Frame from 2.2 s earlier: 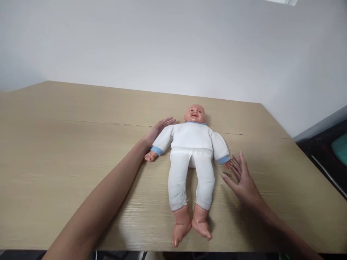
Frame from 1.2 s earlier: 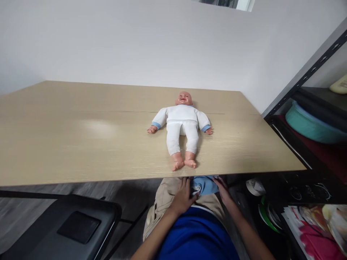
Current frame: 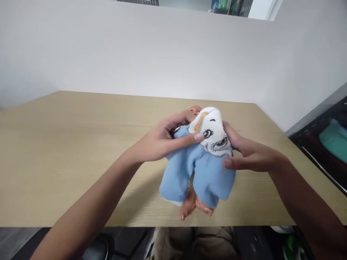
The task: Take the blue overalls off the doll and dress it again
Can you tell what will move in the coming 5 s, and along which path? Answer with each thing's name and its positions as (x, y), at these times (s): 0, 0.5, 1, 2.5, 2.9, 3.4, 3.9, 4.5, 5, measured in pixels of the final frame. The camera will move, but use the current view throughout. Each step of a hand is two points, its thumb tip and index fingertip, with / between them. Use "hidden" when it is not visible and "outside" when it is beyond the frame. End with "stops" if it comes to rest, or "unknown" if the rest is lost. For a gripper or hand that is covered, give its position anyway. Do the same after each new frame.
blue fleece overalls with elephant bib: (200, 155) (199, 127) (192, 125) (197, 139) (195, 131) (193, 137) (199, 138) (203, 135) (202, 124)
left hand: (208, 141)/(199, 139) (208, 102)/(194, 110) (200, 110)/(188, 117) (196, 128)/(198, 121) (195, 123)/(193, 114) (200, 127)/(199, 123) (190, 136)/(196, 130) (195, 123)/(199, 133) (194, 131)/(196, 132)
right hand: (217, 166)/(201, 127) (216, 109)/(218, 111) (211, 110)/(216, 111) (221, 144)/(214, 135) (214, 150)/(205, 138) (204, 157)/(199, 146) (211, 164)/(207, 158) (219, 164)/(209, 161) unknown

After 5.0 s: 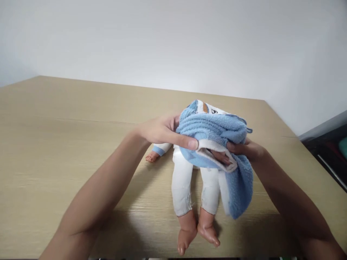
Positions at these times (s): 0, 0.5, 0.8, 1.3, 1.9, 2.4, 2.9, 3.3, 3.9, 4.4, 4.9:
blue fleece overalls with elephant bib: (216, 143) (221, 184) (210, 215) (199, 198) (201, 200) (193, 208) (189, 204) (187, 185) (195, 189) (205, 192) (207, 193)
left hand: (204, 157)/(203, 147) (218, 208)/(207, 189) (205, 232)/(193, 215) (188, 199)/(185, 190) (186, 202)/(183, 188) (179, 210)/(174, 208) (173, 206)/(171, 194) (169, 185)/(171, 175) (182, 181)/(181, 157) (212, 191)/(214, 175) (211, 199)/(216, 190)

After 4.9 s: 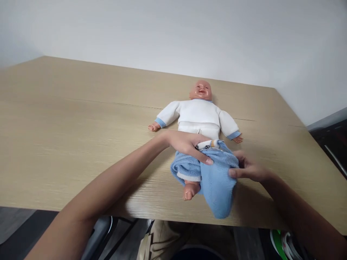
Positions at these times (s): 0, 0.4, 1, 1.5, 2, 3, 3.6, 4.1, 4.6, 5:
blue fleece overalls with elephant bib: (207, 170) (214, 170) (212, 169) (211, 165) (214, 170) (214, 185) (212, 179) (210, 164) (203, 165) (197, 155)
left hand: (212, 173)/(216, 167) (212, 176)/(212, 173) (207, 186)/(215, 176) (207, 183)/(217, 172) (212, 188)/(215, 178) (208, 184)/(214, 163) (204, 183)/(213, 157) (207, 169)/(202, 166) (188, 170)/(186, 156) (181, 153)/(181, 145)
right hand: (230, 173)/(226, 171) (229, 168)/(217, 168) (233, 192)/(220, 183) (235, 173)/(226, 172) (220, 175)/(219, 162) (221, 190)/(219, 179) (211, 192)/(216, 172) (224, 171)/(224, 166) (225, 159)/(225, 156) (216, 141)/(216, 141)

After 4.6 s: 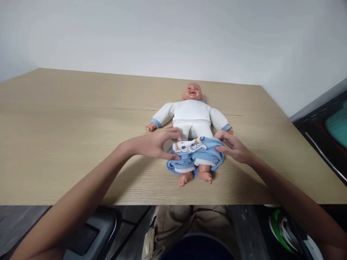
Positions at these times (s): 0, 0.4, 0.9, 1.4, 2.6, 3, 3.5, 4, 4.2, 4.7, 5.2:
baby doll in white outfit: (191, 121) (191, 121) (191, 121) (191, 121) (190, 130) (189, 131) (189, 131) (193, 131) (191, 129) stops
blue fleece overalls with elephant bib: (196, 155) (191, 148) (193, 146) (192, 140) (191, 141) (188, 141) (188, 141) (193, 140) (190, 138) stops
left hand: (182, 160)/(180, 149) (176, 147)/(176, 141) (177, 136)/(182, 133) (175, 126)/(172, 128) (174, 130)/(176, 129) (170, 128)/(170, 126) (171, 142)/(177, 132) (175, 140)/(179, 131) (171, 134)/(175, 128) (176, 118)/(171, 123) (175, 119)/(176, 118)
right hand: (214, 147)/(215, 146) (207, 134)/(208, 136) (208, 133)/(207, 135) (209, 129)/(212, 131) (210, 121)/(206, 125) (208, 124)/(202, 124) (207, 148)/(204, 134) (209, 127)/(212, 130) (211, 129)/(214, 128) (209, 123)/(212, 125) (209, 120)/(205, 120)

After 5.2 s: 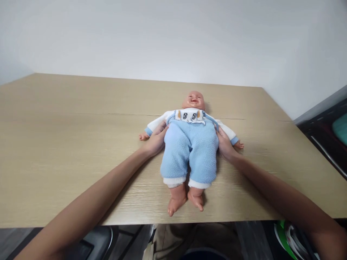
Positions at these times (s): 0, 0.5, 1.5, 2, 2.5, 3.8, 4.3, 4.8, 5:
blue fleece overalls with elephant bib: (191, 144) (192, 146) (195, 147) stops
left hand: (175, 126)/(175, 123) (173, 127)/(171, 129) (165, 121)/(164, 123) (165, 125)/(165, 124) (167, 133)/(168, 129) (177, 105)/(174, 112) unknown
right hand: (211, 126)/(207, 125) (213, 127)/(212, 130) (195, 107)/(197, 109) (166, 124)/(159, 125) (176, 115)/(168, 109) (178, 114)/(188, 112) (181, 113)/(190, 111) (180, 115)/(190, 113) (185, 118)/(193, 116)

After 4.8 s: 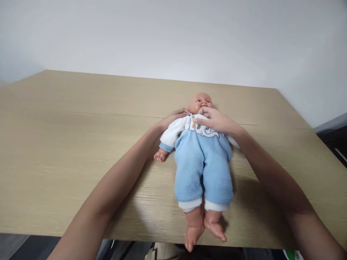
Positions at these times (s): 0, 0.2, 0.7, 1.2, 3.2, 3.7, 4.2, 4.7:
right hand: (190, 121)/(200, 119) (195, 123)/(204, 121) (235, 136)/(238, 129) (246, 137)/(252, 128) unknown

